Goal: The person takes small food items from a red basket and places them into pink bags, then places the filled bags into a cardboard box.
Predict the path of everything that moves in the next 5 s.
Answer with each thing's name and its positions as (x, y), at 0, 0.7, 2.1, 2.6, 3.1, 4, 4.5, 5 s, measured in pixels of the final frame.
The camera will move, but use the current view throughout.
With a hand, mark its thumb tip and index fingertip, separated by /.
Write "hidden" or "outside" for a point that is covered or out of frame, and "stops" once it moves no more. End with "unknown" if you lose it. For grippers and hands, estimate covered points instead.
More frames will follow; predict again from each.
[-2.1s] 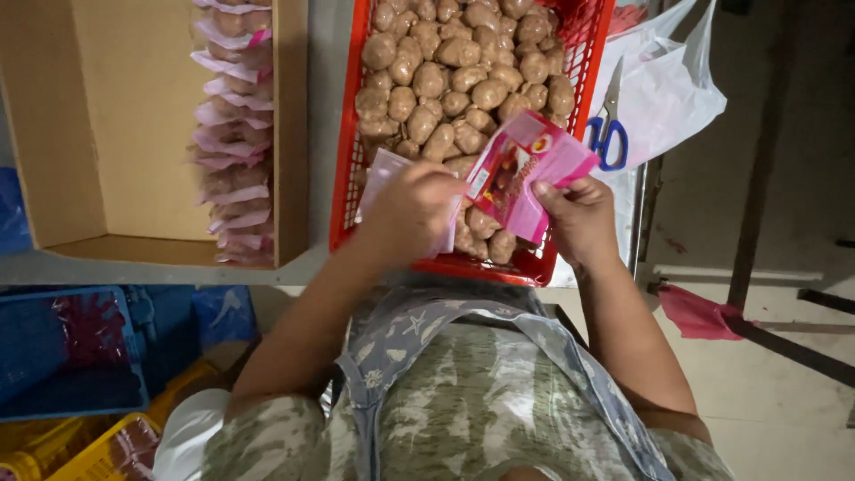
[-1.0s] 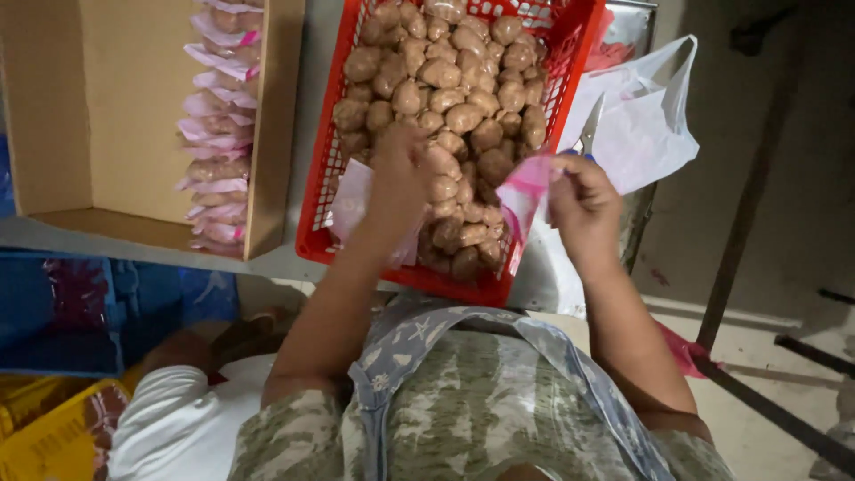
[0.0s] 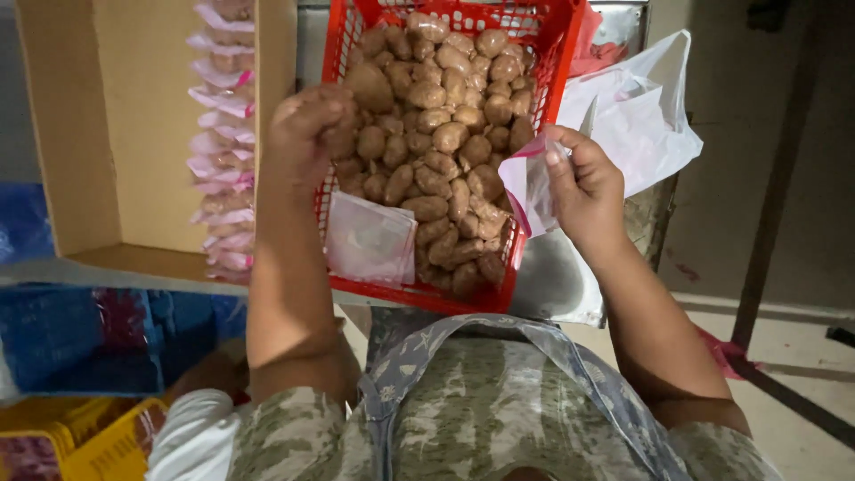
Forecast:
pink plastic bag: (530, 190) (464, 177) (417, 176) (328, 185) (344, 188) (384, 179) stops
bunch of wrapped brown food pieces: (358, 107) (374, 196) (384, 217) (329, 194) (347, 191) (383, 185) (387, 184) (381, 178)
left hand: (338, 108)/(328, 118) (393, 178)/(404, 178) (385, 213)/(384, 195) (343, 180)/(340, 157) (345, 194)/(337, 180) (365, 214)/(363, 159) (362, 188)/(363, 174) (342, 170)/(316, 115)
right hand: (552, 154)/(549, 132) (495, 144)/(492, 110) (379, 204)/(378, 180) (322, 235)/(313, 192) (362, 213)/(377, 167) (406, 167)/(399, 172) (422, 159)/(393, 165) (407, 175)/(395, 158)

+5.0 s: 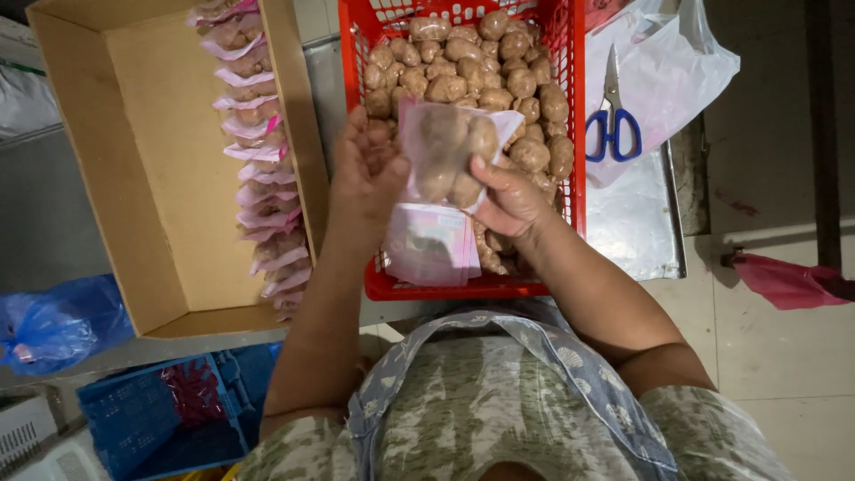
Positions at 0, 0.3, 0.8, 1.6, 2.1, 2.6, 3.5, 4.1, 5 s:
pink plastic bag: (452, 154) (443, 161) (458, 171) (375, 204) (192, 292) (259, 303) (240, 309) stops
pink plastic bag: hidden hidden hidden hidden (422, 241) (422, 241) (427, 243) (431, 258) (482, 227)
bunch of wrapped brown food pieces: (452, 158) (445, 168) (460, 178) (378, 212) (202, 293) (262, 304) (244, 305) stops
left hand: (409, 162)/(370, 118) (435, 144)/(415, 131) (434, 138)/(427, 141) (313, 198)/(325, 205) (170, 301)/(172, 299) (243, 295)/(225, 296) (407, 220)/(396, 212) (388, 253)/(392, 248) (450, 239)/(459, 229)
right hand: (467, 155)/(449, 144) (448, 173)/(440, 151) (473, 147)/(456, 149) (475, 165)/(465, 141) (542, 151)/(542, 145) (519, 164)/(524, 155) (437, 210)/(419, 193) (464, 215)/(430, 229) (500, 230)/(497, 227)

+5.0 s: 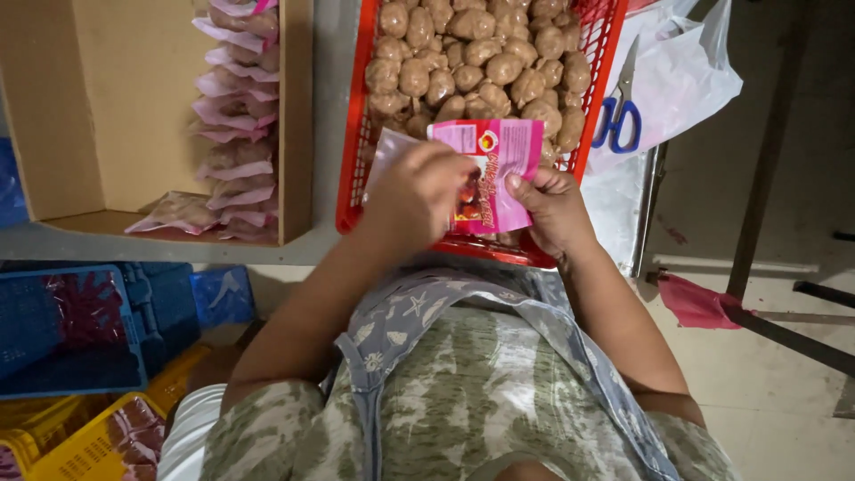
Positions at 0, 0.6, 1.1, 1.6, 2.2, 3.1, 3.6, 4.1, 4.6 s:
pink plastic bag: (486, 174) (514, 169) (521, 132) (645, 112) (602, 128) (567, 47) (550, 63) (556, 64) (500, 59)
bunch of wrapped brown food pieces: hidden hidden hidden (402, 66) (410, 44) (540, 91) (487, 118) (498, 109) (492, 68)
left hand: (455, 176)/(466, 167) (497, 163)/(489, 164) (506, 147)/(496, 145) (387, 72)/(393, 50) (383, 40)/(402, 8) (506, 92)/(524, 62) (506, 113)/(512, 79) (510, 116)/(524, 80) (479, 89)/(482, 69)
right hand: (504, 181)/(500, 178) (535, 155)/(537, 175) (562, 133)/(564, 161) (686, 114)/(716, 68) (644, 93)/(641, 86) (610, 13)/outside (552, 44)/(545, 33) (510, 82)/(505, 79) (472, 105)/(464, 79)

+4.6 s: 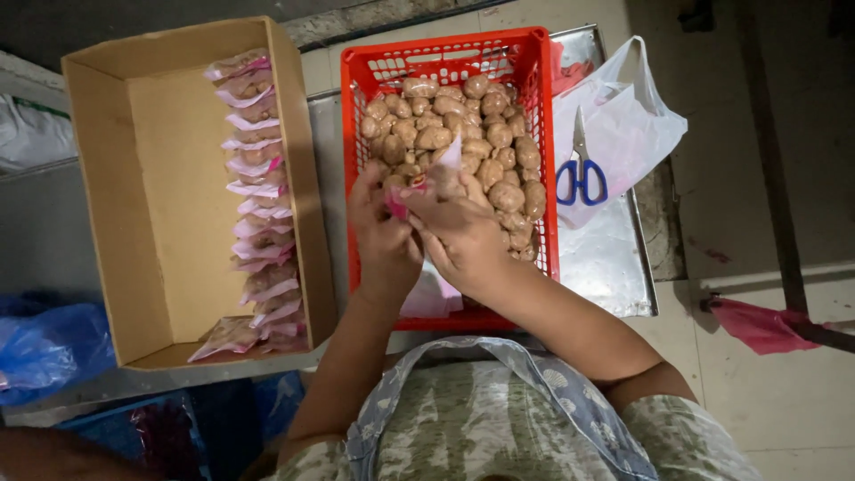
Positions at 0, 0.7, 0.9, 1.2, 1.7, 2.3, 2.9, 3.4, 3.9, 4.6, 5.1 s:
pink plastic bag: (427, 180) (403, 205) (404, 211) (417, 202) (427, 204) (424, 206) (427, 202) (426, 201) (435, 225) (440, 216) (444, 203)
bunch of wrapped brown food pieces: (421, 190) (409, 207) (411, 210) (424, 201) (431, 207) (429, 212) (432, 210) (427, 212) (436, 227) (440, 221) (447, 211)
left hand: (417, 206)/(412, 193) (402, 208)/(401, 173) (414, 214)/(414, 181) (414, 210)/(414, 185) (407, 233)/(421, 211) (393, 230)/(398, 225) (403, 227)/(398, 236) (402, 213)/(349, 176) (424, 202)/(424, 205) (425, 201)/(425, 195) (384, 189)/(390, 191)
right hand: (412, 219)/(403, 201) (433, 236)/(431, 187) (426, 246)/(429, 192) (432, 232)/(435, 187) (433, 204)/(429, 204) (455, 206)/(437, 213) (448, 199)/(431, 208) (448, 202)/(440, 196) (473, 200)/(422, 194) (456, 187)/(428, 191) (477, 181)/(448, 187)

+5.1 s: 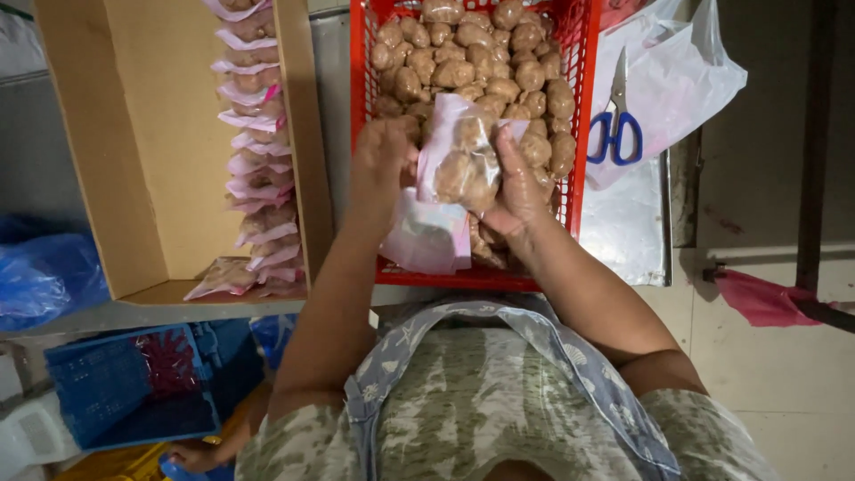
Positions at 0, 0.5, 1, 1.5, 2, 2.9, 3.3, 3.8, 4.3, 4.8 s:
pink plastic bag: (465, 154) (462, 151) (454, 154) (456, 165) (324, 180) (234, 254) (217, 255) stops
bunch of wrapped brown food pieces: (468, 163) (464, 160) (459, 163) (455, 172) (329, 187) (231, 252) (217, 251) stops
left hand: (396, 133)/(402, 134) (432, 184)/(418, 178) (449, 147)/(411, 124) (438, 144)/(438, 153) (273, 192)/(283, 178) (206, 259)/(173, 257) (376, 204)/(367, 180) (394, 181)/(386, 178) (381, 245)/(388, 240) (374, 212)/(385, 217)
right hand: (503, 131)/(468, 134) (491, 131)/(470, 135) (489, 130)/(449, 135) (467, 132)/(449, 139) (504, 132)/(489, 112) (542, 125)/(550, 113) (454, 175)/(454, 167) (480, 189)/(480, 178) (467, 162)/(426, 201) (441, 209)/(443, 215)

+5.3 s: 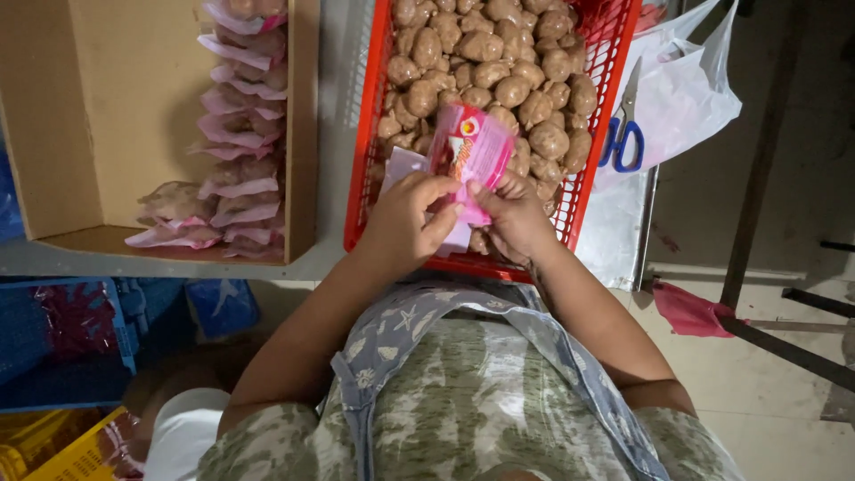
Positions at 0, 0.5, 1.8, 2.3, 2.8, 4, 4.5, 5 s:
pink plastic bag: (470, 160) (477, 190) (560, 178) (562, 175) (569, 183) (644, 178) (628, 162) (598, 110)
bunch of wrapped brown food pieces: hidden hidden (449, 123) (441, 125) (463, 130) (510, 125) (524, 106) (571, 143)
left hand: (457, 210)/(462, 188) (475, 212)/(456, 188) (453, 128)/(434, 105) (439, 120)/(434, 98) (470, 131)/(461, 93) (485, 148)/(506, 118) (506, 129)/(530, 71) (569, 170)/(583, 89)
right hand: (470, 175)/(465, 187) (455, 200)/(460, 214) (582, 158)/(570, 171) (597, 153)/(583, 145) (603, 161)/(586, 149) (698, 160)/(688, 140) (674, 147)/(678, 115) (618, 105)/(614, 76)

